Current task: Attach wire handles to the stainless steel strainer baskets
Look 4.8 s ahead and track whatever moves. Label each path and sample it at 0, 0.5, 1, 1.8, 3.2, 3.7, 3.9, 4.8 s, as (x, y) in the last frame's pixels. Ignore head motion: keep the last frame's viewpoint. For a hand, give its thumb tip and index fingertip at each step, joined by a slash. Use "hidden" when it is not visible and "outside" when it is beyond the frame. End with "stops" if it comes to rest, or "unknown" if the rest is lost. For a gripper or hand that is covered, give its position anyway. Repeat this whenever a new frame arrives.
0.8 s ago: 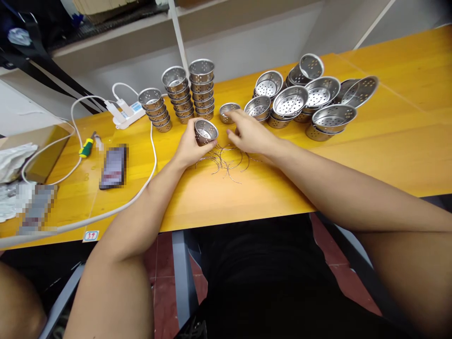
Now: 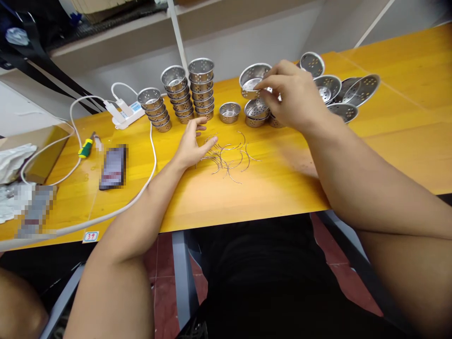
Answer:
perforated steel strainer basket: (255, 80) (318, 46) (323, 50) (323, 55) stops
perforated steel strainer basket: (230, 113) (230, 113) (230, 113) hidden (200, 127) (202, 126) (200, 125) (209, 133)
thin curved wire handle: hidden hidden hidden hidden hidden hidden (221, 146) (222, 125)
left hand: (215, 141)/(206, 121) (214, 141)/(208, 124) (214, 141)/(209, 125) (214, 141)/(209, 124) (211, 137)/(195, 115) (213, 137)/(197, 114) (214, 136)/(196, 114) (223, 148)/(208, 119)
right hand: (255, 94)/(247, 95) (320, 58)/(314, 45) (322, 70)/(314, 57) unknown

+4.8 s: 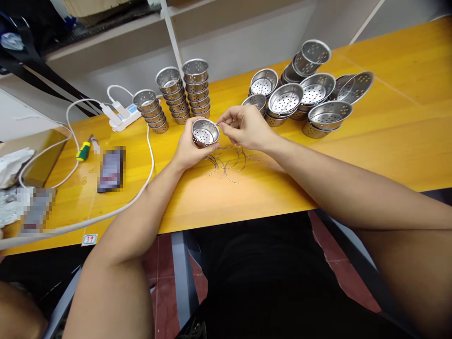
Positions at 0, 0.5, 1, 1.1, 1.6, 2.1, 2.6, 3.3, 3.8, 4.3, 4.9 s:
perforated steel strainer basket: (205, 134) (205, 134) (205, 136) (203, 136) (207, 137) (208, 136) (206, 132) (206, 133) (208, 133) (264, 137) (265, 130)
thin curved wire handle: (218, 126) (215, 124) (209, 133) (207, 135) (209, 137) (210, 136) (216, 128) hidden hidden hidden hidden
left hand: (219, 148)/(204, 120) (221, 150)/(205, 121) (220, 146)/(209, 127) (218, 145)/(211, 130) (224, 151)/(213, 127) (223, 151)/(213, 127) (221, 150)/(206, 118) (220, 152)/(205, 118) (221, 153)/(205, 120) (206, 134)/(197, 119) (203, 134)/(198, 124)
right hand: (208, 128)/(218, 128) (216, 128)/(211, 126) (205, 127)/(207, 129) (208, 133)/(211, 133) (208, 136)/(218, 132) (204, 141)/(218, 134) (213, 133)/(213, 127) (214, 149)/(202, 142) (217, 145)/(215, 146) (263, 144)/(277, 137) (266, 136)/(270, 134)

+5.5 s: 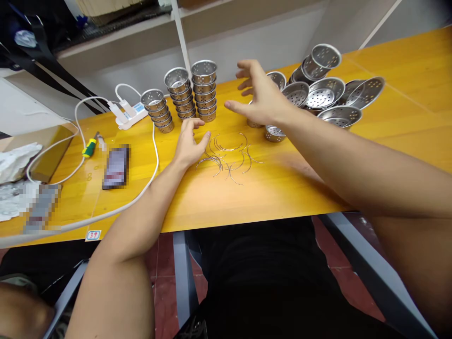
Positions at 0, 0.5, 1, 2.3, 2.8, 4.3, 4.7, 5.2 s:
perforated steel strainer basket: (205, 83) (205, 83) (201, 84) (200, 127) (196, 124) (195, 123) (196, 124) (199, 126)
perforated steel strainer basket: (204, 71) (201, 73) (200, 71) (201, 116) (220, 116) (223, 118) stops
thin curved wire handle: hidden hidden hidden hidden hidden (213, 152) (221, 130) (228, 123)
left hand: (208, 134)/(204, 124) (206, 135)/(203, 126) (206, 135)/(203, 126) (214, 135)/(198, 112) (208, 132)/(191, 113) (207, 132)/(187, 113) (209, 136)/(190, 112) (214, 141)/(195, 115)
right hand: (220, 105)/(230, 70) (195, 89)/(201, 61) (195, 90)/(204, 61) (194, 133)/(195, 104) (216, 130)/(214, 108) (221, 149)/(218, 154) (221, 133)/(223, 131) (224, 125)/(225, 123)

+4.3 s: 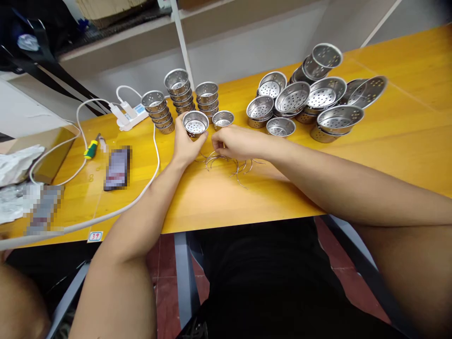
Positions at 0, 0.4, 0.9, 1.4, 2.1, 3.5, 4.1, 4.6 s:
perforated steel strainer basket: (196, 124) (197, 125) (199, 127) (203, 126) (211, 133) (212, 134) (213, 135) (208, 131)
thin curved wire handle: (214, 153) (222, 131) (229, 124) (230, 126) (222, 123) (218, 136) (217, 137) (219, 127)
left hand: (208, 132)/(188, 114) (210, 137)/(191, 113) (215, 141)/(195, 116) (214, 142)/(197, 111) (226, 155)/(210, 117) (223, 151)/(214, 123) (224, 152)/(215, 124) (218, 147)/(208, 119)
right hand: (222, 150)/(218, 154) (222, 134)/(224, 132) (225, 126)/(226, 124) (220, 132)/(230, 127) (212, 127)/(218, 127) (218, 143)/(224, 135) (218, 148)/(225, 138) (217, 136)/(217, 130)

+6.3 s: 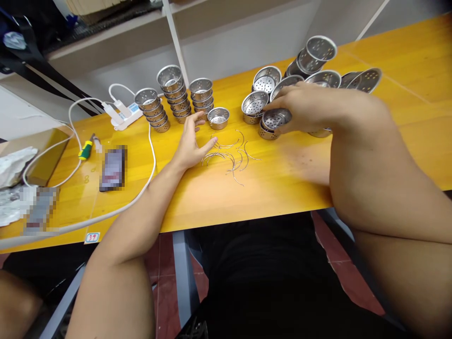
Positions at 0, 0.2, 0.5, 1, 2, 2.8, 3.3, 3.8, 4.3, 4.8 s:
perforated steel strainer basket: (218, 118) (218, 118) (217, 118) (204, 126) (192, 123) stops
left hand: (215, 143)/(203, 114) (213, 142)/(201, 114) (207, 137)/(197, 113) (214, 145)/(197, 108) (207, 133)/(183, 107) (208, 138)/(185, 105) (210, 138)/(188, 107) (212, 138)/(193, 115) stops

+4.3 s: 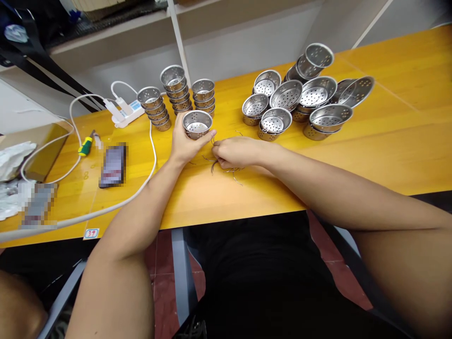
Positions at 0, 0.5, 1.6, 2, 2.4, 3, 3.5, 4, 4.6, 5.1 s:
perforated steel strainer basket: (197, 124) (197, 125) (206, 130) (206, 130) (206, 129) (208, 129) (207, 131) stops
thin curved wire handle: (213, 148) (214, 148) (216, 118) (216, 118) (216, 120) (216, 119) (212, 122) (212, 124) (216, 134) (211, 134)
left hand: (212, 137)/(196, 115) (212, 136)/(197, 115) (221, 147)/(203, 119) (221, 144)/(203, 118) (221, 144)/(204, 119) (220, 142)/(206, 119) (224, 145)/(207, 119) (226, 145)/(207, 121) (221, 145)/(213, 126) (223, 146)/(213, 126)
right hand: (224, 160)/(218, 159) (227, 154)/(218, 156) (212, 121)/(218, 120) (213, 122)/(219, 120) (213, 122)/(216, 121) (217, 123)/(217, 120) (207, 123)/(211, 120) (206, 122)/(210, 123) (221, 140)/(222, 131) (208, 141)/(219, 134)

